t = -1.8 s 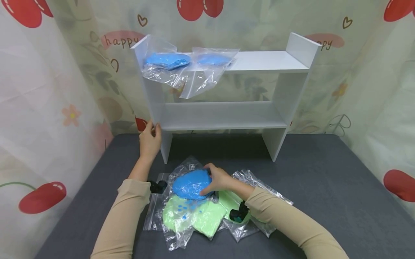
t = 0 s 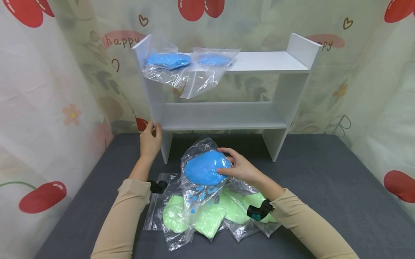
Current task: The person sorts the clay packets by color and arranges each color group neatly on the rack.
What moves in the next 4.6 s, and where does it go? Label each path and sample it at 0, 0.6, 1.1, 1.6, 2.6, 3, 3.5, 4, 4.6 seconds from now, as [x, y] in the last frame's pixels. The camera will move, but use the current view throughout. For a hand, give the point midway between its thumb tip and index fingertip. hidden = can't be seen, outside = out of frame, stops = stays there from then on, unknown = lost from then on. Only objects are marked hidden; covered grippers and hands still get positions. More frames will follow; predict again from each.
blue clay packet in clear bag: [207, 168] [213, 161] [217, 158] [222, 155] [238, 140] [246, 132] [256, 124] [267, 114] [275, 108]
right hand: [217, 159] [224, 152] [229, 149] [234, 146] [253, 133] [263, 127] [274, 119] [286, 113] [296, 106]

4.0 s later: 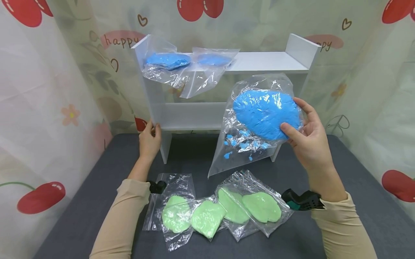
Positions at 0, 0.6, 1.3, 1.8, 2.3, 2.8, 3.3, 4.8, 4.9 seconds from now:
blue clay packet in clear bag: [267, 114] [274, 108] [285, 91] [295, 72] [296, 63] [288, 59] [282, 59] [271, 62] [271, 62]
right hand: [285, 113] [295, 106] [306, 92] [317, 74] [315, 65] [304, 59] [296, 58] [289, 65] [289, 65]

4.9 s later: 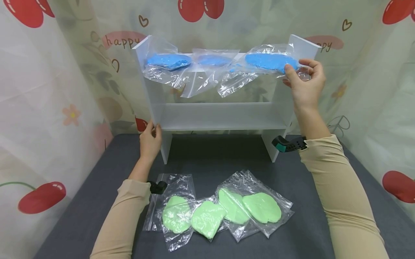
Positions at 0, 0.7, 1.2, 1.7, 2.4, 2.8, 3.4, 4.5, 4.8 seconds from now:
right hand: [289, 66] [290, 73] [277, 97] [255, 127] [245, 160] [247, 170] [254, 177] [255, 188] [255, 189]

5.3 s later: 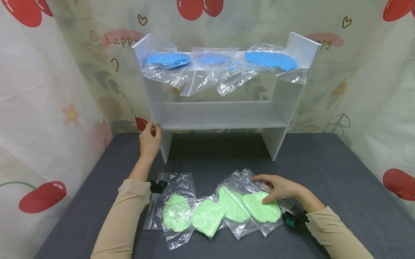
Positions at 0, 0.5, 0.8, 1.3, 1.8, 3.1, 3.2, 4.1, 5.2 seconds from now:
green clay packet in clear bag: [261, 206] [261, 206] [262, 202] [260, 198] [258, 195] [255, 190] [254, 190] [253, 190] [252, 186]
right hand: [253, 188] [254, 187] [255, 184] [254, 181] [254, 177] [253, 174] [253, 174] [252, 172] [251, 169]

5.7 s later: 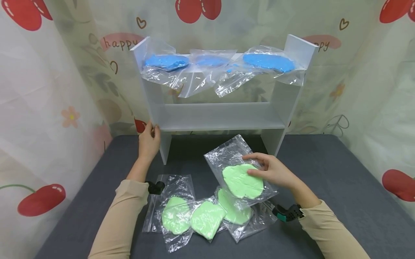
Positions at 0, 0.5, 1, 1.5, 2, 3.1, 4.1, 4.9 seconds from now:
green clay packet in clear bag: [243, 181] [233, 171] [223, 162] [214, 153] [206, 146] [199, 133] [191, 129] [182, 126]
right hand: [244, 164] [237, 156] [228, 149] [223, 141] [217, 136] [209, 125] [202, 122] [195, 126]

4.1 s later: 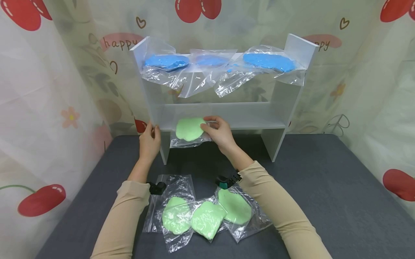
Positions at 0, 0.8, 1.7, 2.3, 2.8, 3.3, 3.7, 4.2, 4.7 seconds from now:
green clay packet in clear bag: [191, 129] [182, 126] [177, 121] stops
right hand: [203, 122] [195, 126] [191, 121] [189, 121] [188, 122] [194, 125] [199, 130] [204, 142] [209, 155]

